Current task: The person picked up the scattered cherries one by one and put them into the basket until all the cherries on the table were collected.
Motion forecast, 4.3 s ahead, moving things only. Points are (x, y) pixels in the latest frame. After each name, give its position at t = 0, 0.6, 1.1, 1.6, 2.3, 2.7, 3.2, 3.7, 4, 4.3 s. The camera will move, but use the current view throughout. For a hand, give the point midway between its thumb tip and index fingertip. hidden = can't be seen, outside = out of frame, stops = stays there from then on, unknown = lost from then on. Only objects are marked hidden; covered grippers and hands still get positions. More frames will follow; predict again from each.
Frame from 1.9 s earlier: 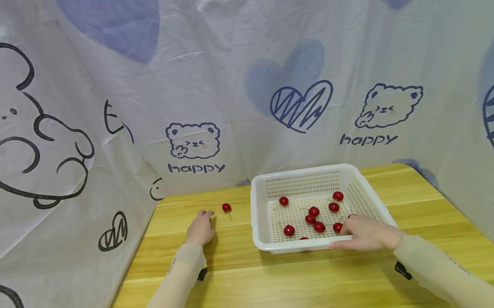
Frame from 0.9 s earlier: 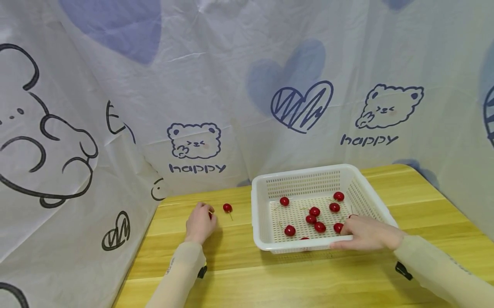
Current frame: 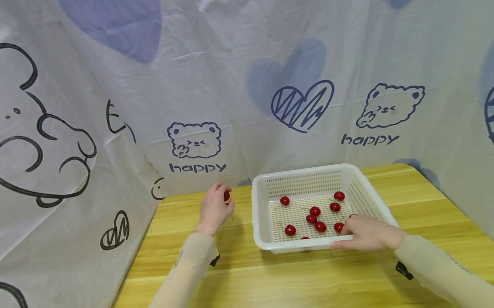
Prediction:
red cherry: (226, 196) (245, 182) (261, 175) (273, 173) (283, 176) (285, 184) (291, 222) stops
left hand: (230, 193) (246, 180) (262, 174) (272, 172) (283, 174) (283, 181) (283, 185) (277, 180) (268, 177) (257, 171)

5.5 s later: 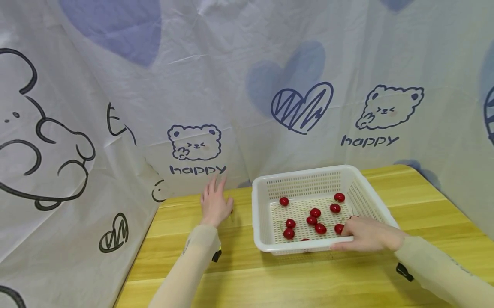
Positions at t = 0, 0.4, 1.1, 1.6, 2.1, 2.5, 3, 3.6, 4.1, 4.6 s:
red cherry: (227, 208) (227, 208) (227, 208) (227, 208) (231, 210) (231, 209) (231, 213) (231, 217) (228, 220) (220, 210)
white plastic basket: (318, 211) (318, 211) (317, 211) (317, 211) (317, 211) (317, 211) (317, 211) (317, 211) (313, 211) (307, 211)
left hand: (227, 185) (227, 193) (230, 204) (233, 211) (234, 208) (235, 207) (237, 213) (234, 218) (230, 221) (225, 212)
right hand: (336, 242) (336, 242) (336, 242) (336, 242) (336, 242) (336, 242) (337, 241) (335, 242) (330, 243) (323, 243)

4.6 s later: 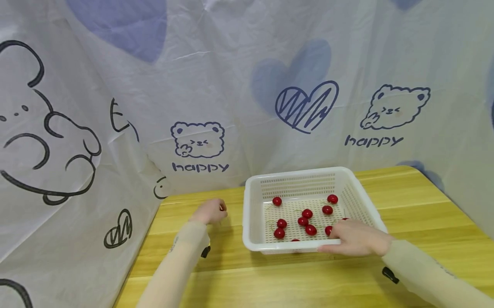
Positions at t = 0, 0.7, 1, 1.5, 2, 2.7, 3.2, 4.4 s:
red cherry: (222, 208) (232, 182) (245, 175) (264, 173) (277, 183) (279, 199) (278, 222) (278, 222)
white plastic basket: (309, 211) (294, 215) stops
left hand: (226, 210) (237, 177) (249, 170) (268, 170) (280, 179) (282, 197) (281, 199) (258, 186)
right hand: (325, 244) (312, 247) stops

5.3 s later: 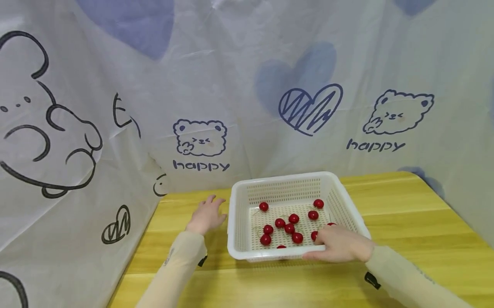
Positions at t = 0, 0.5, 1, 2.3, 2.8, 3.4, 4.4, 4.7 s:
red cherry: hidden hidden hidden (211, 221) (206, 204) (222, 182) (275, 184) (276, 192)
left hand: (226, 203) (225, 216) (224, 211) (216, 220) (211, 202) (227, 179) (277, 182) (278, 190)
right hand: (311, 250) (310, 249) (311, 250) (310, 251) (301, 250) (303, 239) (318, 242) (317, 242)

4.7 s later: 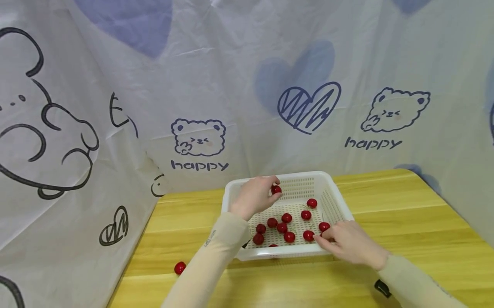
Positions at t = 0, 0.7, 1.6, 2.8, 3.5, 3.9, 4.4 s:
red cherry: (276, 190) (280, 199) (275, 210) stops
left hand: (277, 188) (280, 199) (272, 196) (205, 210) (196, 244) (195, 253) (193, 260)

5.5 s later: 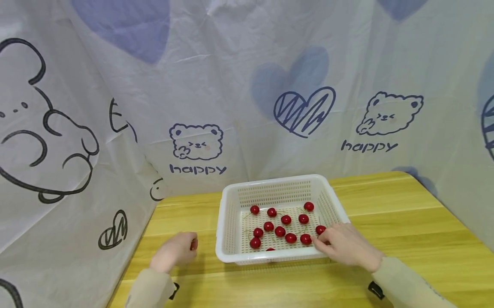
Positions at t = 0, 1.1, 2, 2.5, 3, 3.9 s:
red cherry: (192, 246) (233, 197) (266, 194) (273, 201) (276, 204) (278, 229)
left hand: (194, 246) (237, 199) (268, 197) (276, 201) (280, 204) (274, 202)

